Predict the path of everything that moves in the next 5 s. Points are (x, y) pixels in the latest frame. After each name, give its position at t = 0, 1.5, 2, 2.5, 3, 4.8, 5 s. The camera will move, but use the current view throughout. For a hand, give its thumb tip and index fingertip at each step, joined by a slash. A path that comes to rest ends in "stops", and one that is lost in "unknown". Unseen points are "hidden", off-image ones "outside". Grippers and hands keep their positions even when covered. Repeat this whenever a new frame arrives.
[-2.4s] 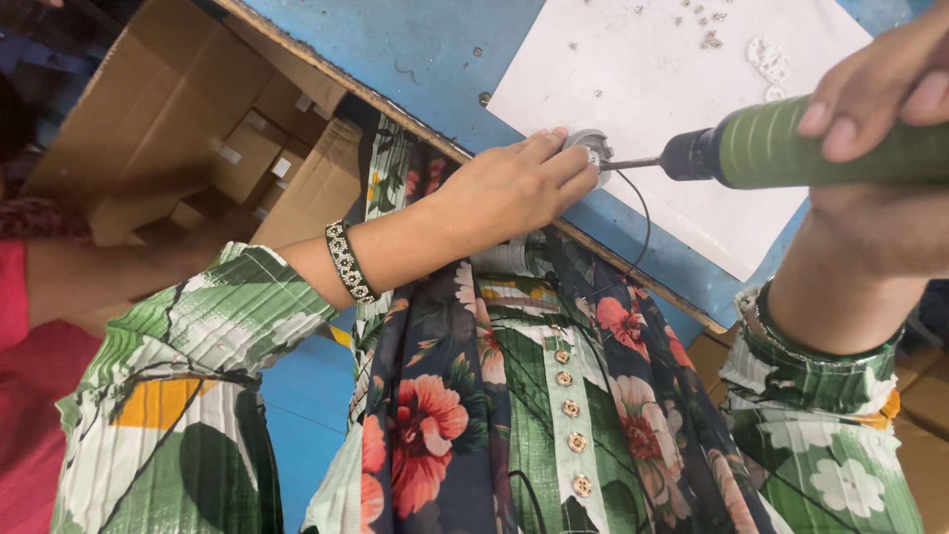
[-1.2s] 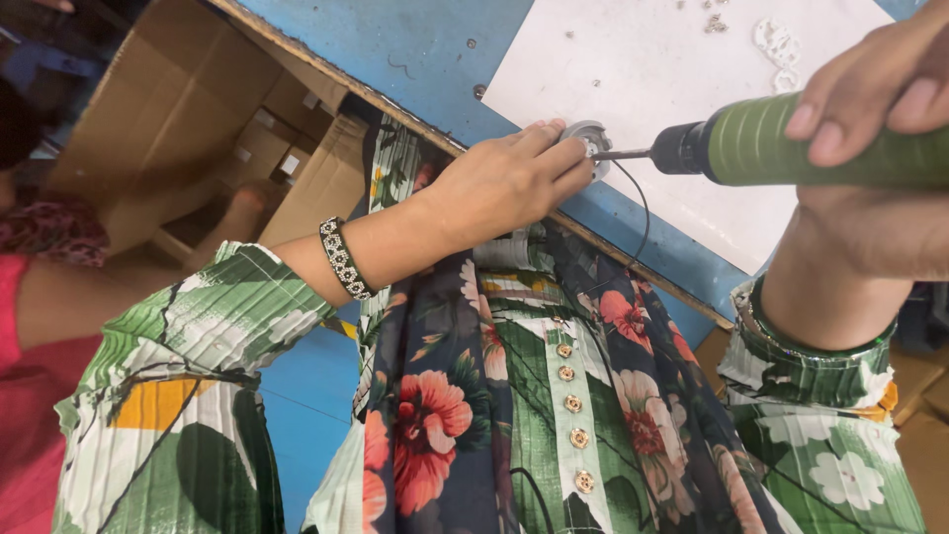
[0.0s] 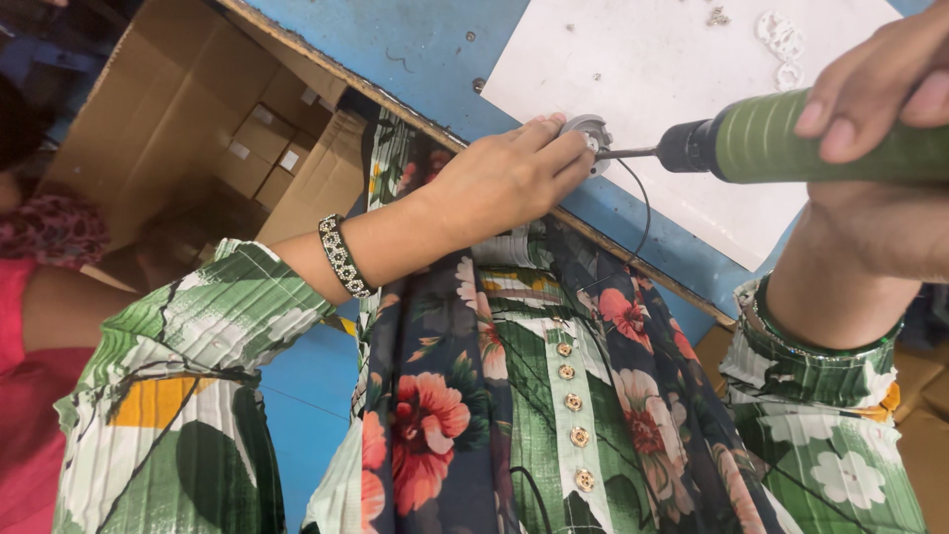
green electric screwdriver: (783, 139) (740, 170) (750, 155) (753, 164) (752, 158) (821, 182) (793, 192)
round metal LED housing with red and black wires: (587, 144) (570, 157) (582, 158) (592, 159) (591, 157) (552, 150) (539, 147)
left hand: (565, 175)/(591, 143) (583, 179)/(581, 137) (590, 182)/(589, 146) (596, 183)/(589, 158) (601, 174)/(602, 137) (529, 172)/(580, 119) (511, 159)/(583, 115)
right hand: outside/(916, 113) (844, 189)/(850, 181) (884, 158)/(878, 175) (886, 174)/(860, 160) (925, 175)/(866, 159) (943, 175)/(892, 185) (931, 210)/(861, 216)

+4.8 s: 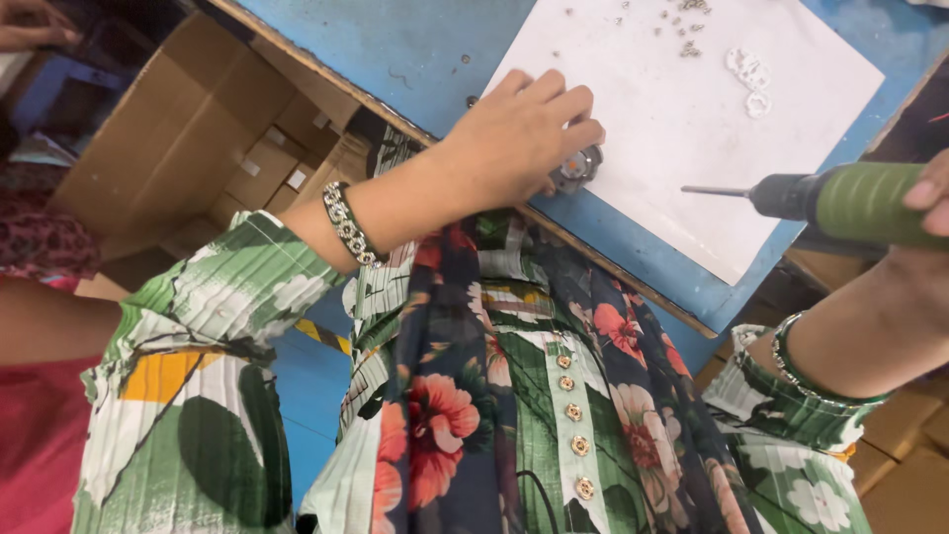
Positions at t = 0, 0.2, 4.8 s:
green electric screwdriver: (853, 202) (823, 213) (817, 160)
left hand: (549, 186)/(606, 131) (532, 172)/(610, 126) unknown
right hand: outside/(930, 205) outside/(898, 237) outside/(939, 152)

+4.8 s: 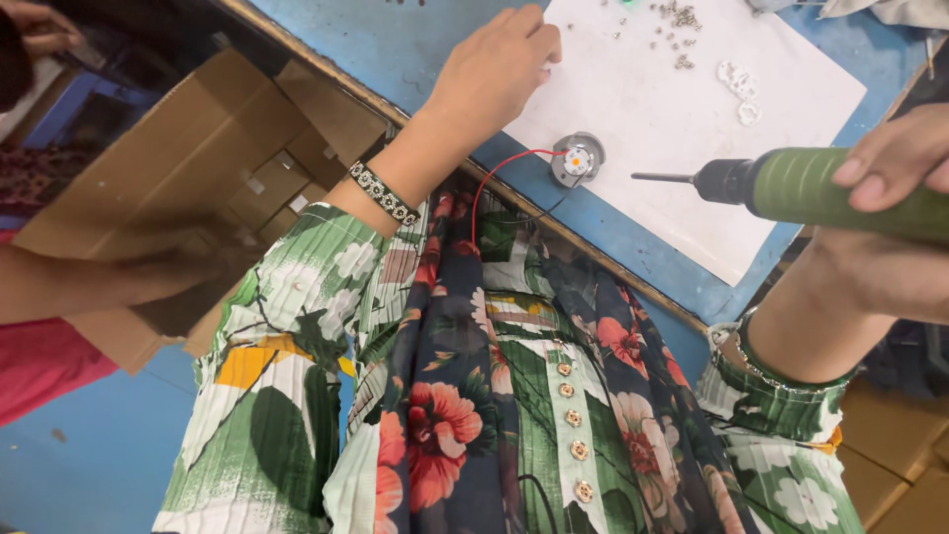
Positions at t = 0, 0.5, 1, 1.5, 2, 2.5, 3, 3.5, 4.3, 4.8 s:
green electric screwdriver: (808, 187) (810, 202) (814, 171) (822, 160) (809, 175) (796, 190) (784, 211) (764, 229) hidden hidden
round metal LED housing with red and black wires: (577, 159) (577, 159) (577, 159) (577, 159) (577, 159) (572, 181) (575, 196) (578, 200) (564, 190) (550, 184)
tiny metal screw: hidden hidden (594, 155) (595, 154) (605, 165) (612, 173) (599, 189) (593, 206) hidden hidden
right hand: outside/(923, 179) outside/(928, 215) outside/(915, 226) outside/(917, 211) unknown

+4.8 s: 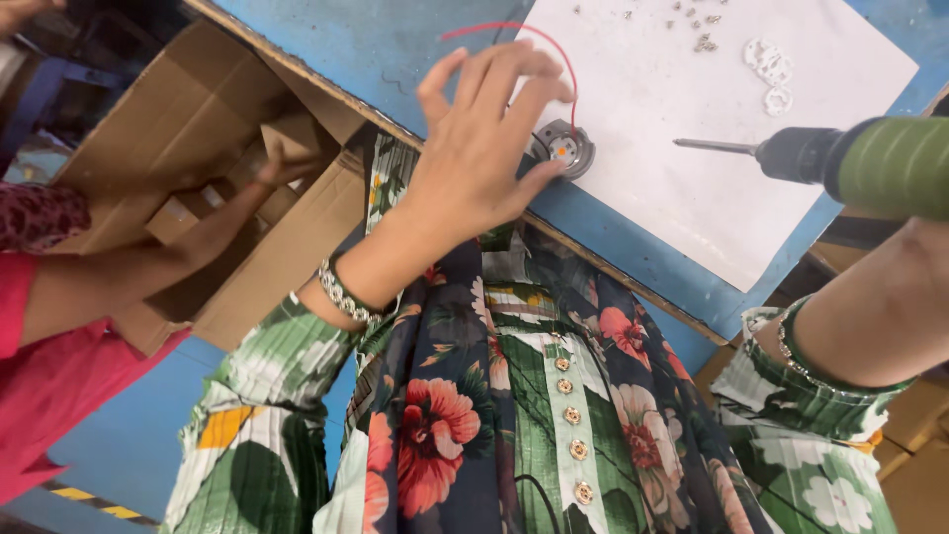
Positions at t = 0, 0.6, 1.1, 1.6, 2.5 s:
round metal LED housing with red and black wires: (564, 150) (582, 151) (589, 146) (593, 140) (592, 137)
left hand: (556, 175)/(561, 102) (581, 187)/(574, 150) (587, 180)/(585, 143) (603, 175)/(598, 145) (599, 172)/(587, 144)

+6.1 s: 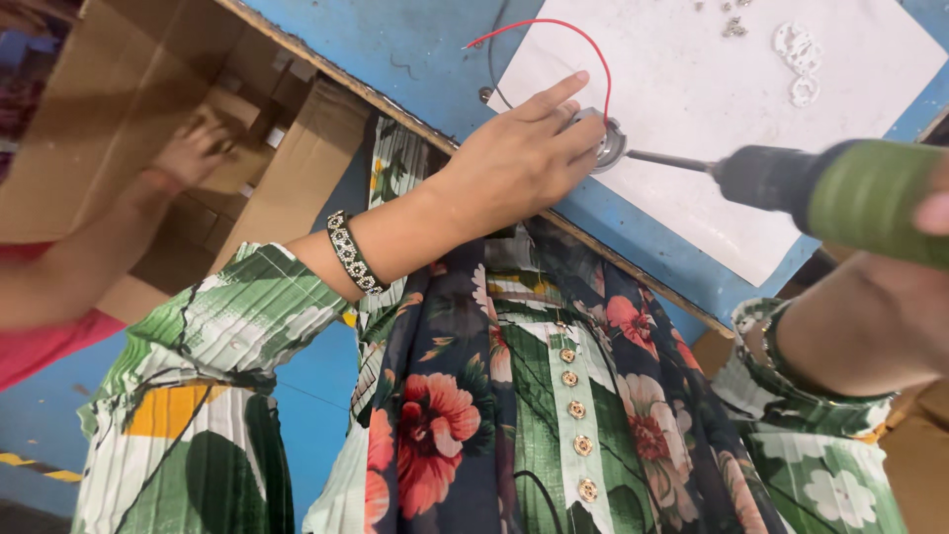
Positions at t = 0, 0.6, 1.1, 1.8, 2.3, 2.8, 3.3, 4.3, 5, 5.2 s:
green electric screwdriver: hidden (815, 141) (831, 132) (805, 125) (812, 103) (779, 63) (864, 89) (915, 138) (834, 78) (831, 78)
round metal LED housing with red and black wires: (601, 141) (620, 125) (627, 121) (628, 118) (639, 114) (631, 100) (609, 86) (607, 101) (617, 110) (621, 111)
left hand: (599, 150)/(606, 134) (625, 141)/(631, 124) (621, 143)/(622, 129) (629, 138)/(610, 128) (615, 122)/(619, 119) (601, 108)/(606, 107) (607, 146)/(612, 37) (611, 141)/(611, 53) (615, 154)/(616, 65) (620, 156)/(622, 66)

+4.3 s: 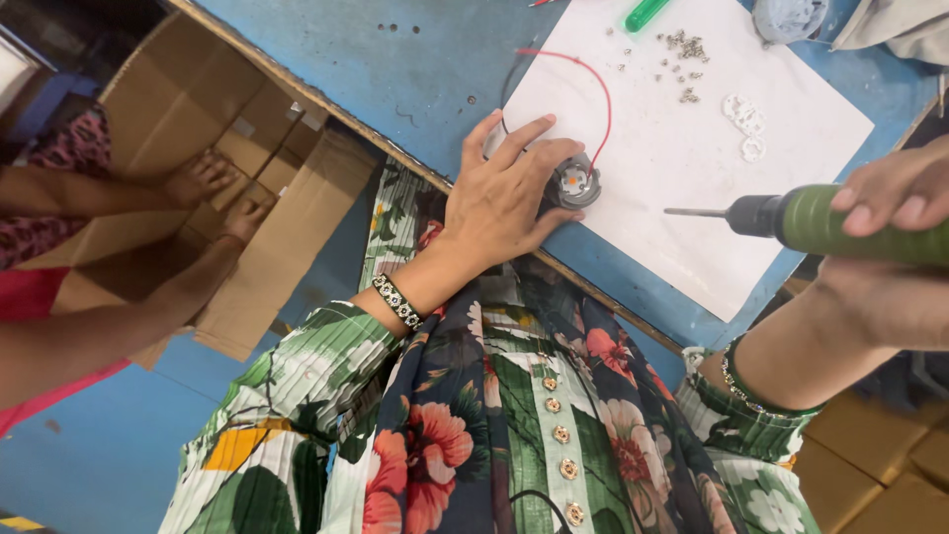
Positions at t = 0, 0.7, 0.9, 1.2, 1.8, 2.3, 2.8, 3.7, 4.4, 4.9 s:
green electric screwdriver: (823, 220) (743, 172) (740, 171) (738, 173) (708, 140) (799, 225) (775, 209) (817, 237) (787, 214) outside
round metal LED housing with red and black wires: (572, 181) (582, 188) (585, 189) (588, 190) (592, 185) (593, 191) (589, 190) (612, 206) (609, 194) (648, 221)
left hand: (579, 213)/(573, 144) (582, 223)/(578, 153) (586, 226)/(583, 154) (589, 227)/(586, 154) (591, 222)/(587, 151) (589, 216)/(603, 160) (590, 227)/(587, 159) (605, 244)/(612, 173) (601, 235)/(610, 163) (637, 210)/(663, 193)
right hand: outside/(920, 208) outside/(849, 160) outside/(843, 157) outside/(848, 152) outside/(809, 34) outside/(920, 251) outside/(888, 232) outside/(925, 246) outside/(904, 232) outside

